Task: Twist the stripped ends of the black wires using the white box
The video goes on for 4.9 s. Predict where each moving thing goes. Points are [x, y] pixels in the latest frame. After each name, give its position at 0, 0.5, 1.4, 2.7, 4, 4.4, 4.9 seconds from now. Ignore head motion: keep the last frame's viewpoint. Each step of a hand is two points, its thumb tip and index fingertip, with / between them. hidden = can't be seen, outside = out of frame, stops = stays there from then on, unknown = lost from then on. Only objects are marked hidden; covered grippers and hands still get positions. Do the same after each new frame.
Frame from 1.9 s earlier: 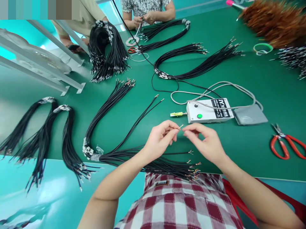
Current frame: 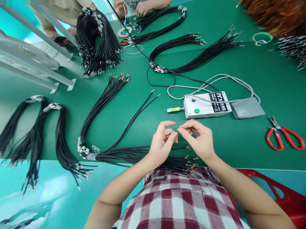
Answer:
left hand: [178, 132]/[175, 125] [175, 130]/[173, 125] [175, 130]/[172, 126] [175, 130]/[172, 126] [176, 130]/[171, 124] [175, 131]/[170, 125] [174, 130]/[168, 126]
right hand: [178, 129]/[180, 130] [183, 130]/[183, 129] [178, 130]/[179, 128] [181, 125]/[179, 127] [180, 130]/[178, 130] [180, 131]/[179, 128] [174, 128]/[172, 128]

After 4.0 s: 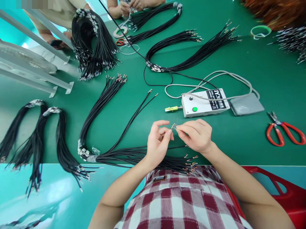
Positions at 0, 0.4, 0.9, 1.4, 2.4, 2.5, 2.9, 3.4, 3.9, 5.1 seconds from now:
black wire with stripped end: [142, 147] [142, 147] [143, 148] [142, 147] [144, 146] [143, 146] [145, 145] [142, 145] [138, 141] [135, 137]
left hand: [173, 129]/[168, 124] [172, 130]/[167, 125] [171, 130]/[165, 126] [168, 130]/[162, 126] [170, 127]/[171, 127] [168, 126]/[169, 127] [178, 125]/[177, 125] [170, 122]/[172, 123] [166, 120]/[169, 122] [163, 109]/[164, 111]
right hand: [177, 129]/[175, 130] [177, 130]/[176, 127] [170, 128]/[169, 128] [170, 134]/[173, 129] [173, 129]/[174, 130] [173, 128]/[174, 130] [174, 127]/[176, 130] [180, 124]/[179, 124] [172, 118]/[175, 122] [175, 105]/[176, 110]

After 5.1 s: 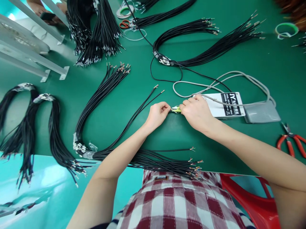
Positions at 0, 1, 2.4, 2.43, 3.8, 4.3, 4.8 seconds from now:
black wire with stripped end: [138, 136] [133, 138] [141, 155] [141, 155] hidden hidden hidden
black wire with stripped end: [133, 120] [133, 120] [133, 120] [133, 120] [137, 141] stops
left hand: [170, 108]/[170, 111] [165, 111]/[165, 109] [182, 133]/[178, 135] [183, 134]/[179, 137] [181, 134]/[180, 135] [180, 133]/[179, 134] [183, 136]/[185, 132]
right hand: [183, 106]/[184, 111] [206, 127]/[206, 125] [184, 132]/[183, 134] [186, 132]/[184, 134] [185, 130]/[183, 129] [184, 131]/[182, 131] [182, 132]/[181, 132]

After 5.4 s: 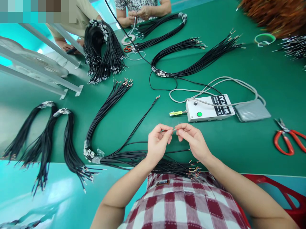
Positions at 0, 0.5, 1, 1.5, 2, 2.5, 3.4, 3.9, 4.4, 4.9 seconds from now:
left hand: [174, 129]/[172, 131] [171, 129]/[169, 131] [176, 128]/[175, 128] [177, 132]/[175, 131] [183, 141]/[178, 139] [176, 136]/[173, 131] [182, 132]/[184, 132] [179, 129]/[179, 131] [177, 125]/[174, 128] [171, 123]/[171, 126]
right hand: [177, 130]/[175, 129] [173, 130]/[174, 131] [176, 132]/[177, 133] [183, 130]/[180, 132] [181, 142]/[181, 145] [176, 138]/[178, 140] [178, 133]/[178, 136] [178, 131]/[179, 135] [180, 126]/[179, 129] [171, 125]/[174, 128]

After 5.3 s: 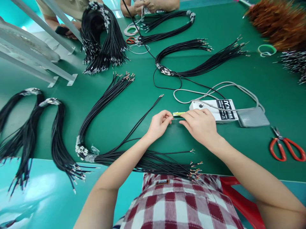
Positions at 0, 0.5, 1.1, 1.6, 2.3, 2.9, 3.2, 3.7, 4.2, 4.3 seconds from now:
black wire with stripped end: [136, 139] [133, 139] [135, 139] [137, 140] [140, 138] [145, 145] [145, 144] [145, 142] hidden hidden
left hand: [173, 117]/[172, 119] [170, 116]/[169, 118] [171, 114]/[170, 114] [172, 113]/[171, 114] [169, 112]/[168, 113] [189, 135]/[182, 133] [180, 140]/[178, 142] [177, 137]/[176, 139] [164, 123]/[164, 124] [151, 113]/[151, 112]
right hand: [180, 119]/[182, 117] [182, 114]/[182, 115] [182, 111]/[182, 116] [180, 111]/[181, 116] [207, 123]/[204, 120] [187, 136]/[186, 138] [191, 137]/[191, 140] [200, 133]/[200, 136] stops

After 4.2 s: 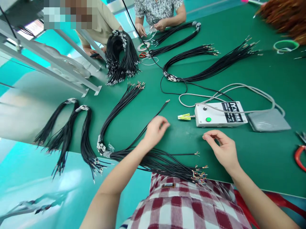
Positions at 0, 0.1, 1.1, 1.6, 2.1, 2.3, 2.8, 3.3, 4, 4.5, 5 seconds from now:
black wire with stripped end: [141, 134] [144, 128] [151, 141] [151, 142] [151, 139] [151, 139] [152, 138] [151, 136] [150, 131] [145, 124] [144, 123]
left hand: [169, 126]/[169, 127] [158, 116]/[158, 115] [186, 135]/[186, 136] [187, 136]/[185, 138] [189, 133]/[187, 133] [187, 131]/[184, 132] [190, 130]/[185, 131] [192, 133]/[190, 131] [181, 129]/[183, 132] [173, 121]/[174, 125] [173, 116]/[174, 118]
right hand: [203, 135]/[204, 137] [203, 136]/[204, 137] [189, 132]/[189, 133] [188, 134]/[187, 132] [187, 135]/[186, 138] [186, 133]/[186, 138] [186, 132]/[187, 137] [186, 131]/[187, 135] [190, 131]/[189, 130] [185, 120]/[188, 123] [188, 114]/[189, 118]

